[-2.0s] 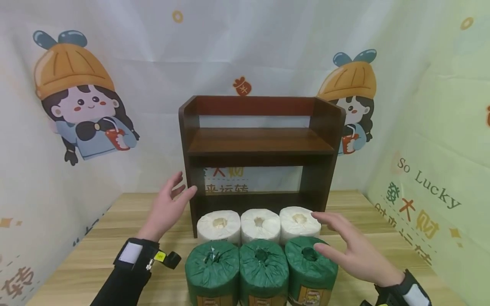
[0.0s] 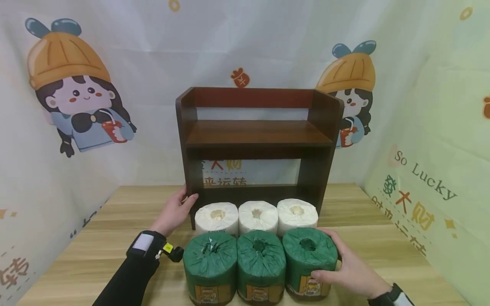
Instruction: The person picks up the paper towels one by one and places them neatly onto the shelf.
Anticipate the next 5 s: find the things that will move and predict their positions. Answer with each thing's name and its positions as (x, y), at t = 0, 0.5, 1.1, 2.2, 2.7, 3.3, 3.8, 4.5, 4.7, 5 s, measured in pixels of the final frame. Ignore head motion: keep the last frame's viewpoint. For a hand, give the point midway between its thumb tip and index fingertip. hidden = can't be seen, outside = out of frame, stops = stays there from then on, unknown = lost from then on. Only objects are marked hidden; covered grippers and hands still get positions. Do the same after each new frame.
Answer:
green-wrapped paper roll: (309, 263) (315, 254) (315, 217) (308, 143) (304, 124) (303, 119) (303, 116) stops
right hand: (302, 242) (311, 231) (312, 197) (308, 129) (304, 111) (302, 108) (298, 115) (295, 114) (294, 114) (296, 120)

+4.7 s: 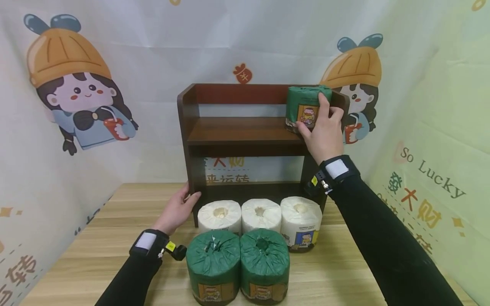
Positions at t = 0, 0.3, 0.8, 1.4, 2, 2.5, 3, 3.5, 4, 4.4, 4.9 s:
green-wrapped paper roll: (265, 266) (265, 266) (265, 266) (265, 266) (265, 266) (264, 265) (266, 266) (267, 267) (271, 263) (271, 260) (272, 237)
right hand: (298, 111) (300, 117) (290, 156) (274, 216) (263, 244) (261, 251) (261, 252) (262, 252) (266, 246) (267, 241) (270, 220)

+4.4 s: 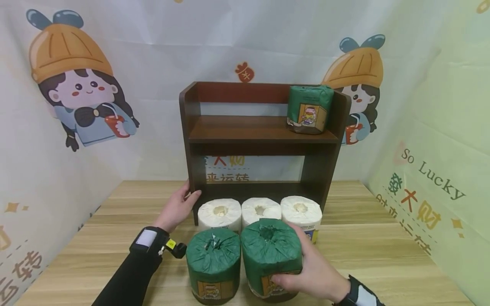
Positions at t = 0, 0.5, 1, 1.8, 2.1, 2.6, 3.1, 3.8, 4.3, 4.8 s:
green-wrapped paper roll: (271, 258) (272, 236) (277, 184) (275, 123) (275, 120) (273, 114) (271, 110) stops
right hand: (267, 240) (270, 218) (276, 171) (274, 115) (273, 112) (273, 113) (271, 118) (271, 123) (273, 132) (261, 157)

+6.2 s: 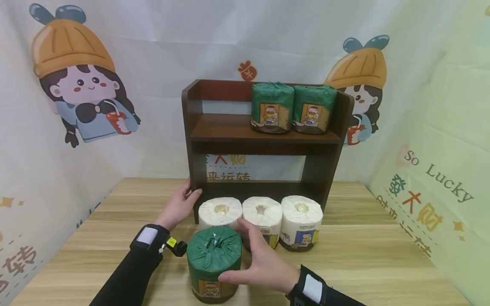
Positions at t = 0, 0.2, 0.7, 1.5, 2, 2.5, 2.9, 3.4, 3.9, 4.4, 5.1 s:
green-wrapped paper roll: (214, 263) (214, 263) (216, 264) (217, 270) (220, 263) (226, 245) (231, 221) (229, 199) (233, 171) (233, 139) (234, 119)
right hand: (226, 237) (223, 243) (219, 250) (218, 254) (222, 247) (227, 228) (232, 206) (230, 187) (234, 163) (235, 132) (240, 114)

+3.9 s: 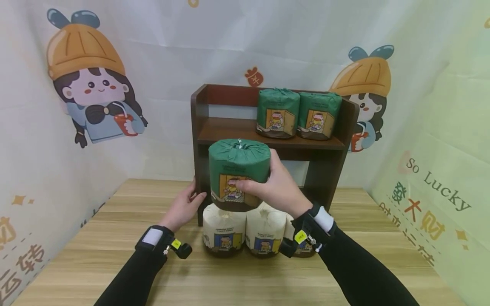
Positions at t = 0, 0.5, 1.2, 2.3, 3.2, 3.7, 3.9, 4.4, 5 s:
green-wrapped paper roll: (239, 174) (240, 143) (241, 123) (234, 111) stops
left hand: (202, 181) (202, 180) (202, 181) (201, 182) (202, 181) (196, 180) (208, 188) (216, 199) (214, 212)
right hand: (241, 166) (242, 136) (247, 118) (236, 135) (245, 140) (285, 142) (308, 145) (325, 166) (318, 180)

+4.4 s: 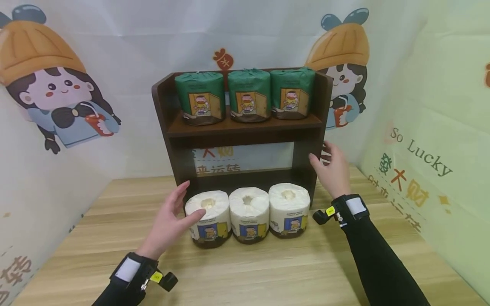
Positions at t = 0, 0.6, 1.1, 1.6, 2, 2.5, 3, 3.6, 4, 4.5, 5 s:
white-wrapped paper roll: (208, 218) (208, 217) (208, 218) (208, 219) (206, 213) (211, 202) (212, 197) (212, 197) (211, 196) (209, 190) (207, 186)
left hand: (195, 193) (196, 206) (201, 213) (200, 213) (199, 207) (203, 196) (204, 194) (200, 202) (215, 209) (215, 203) (213, 201)
right hand: (306, 148) (300, 162) stops

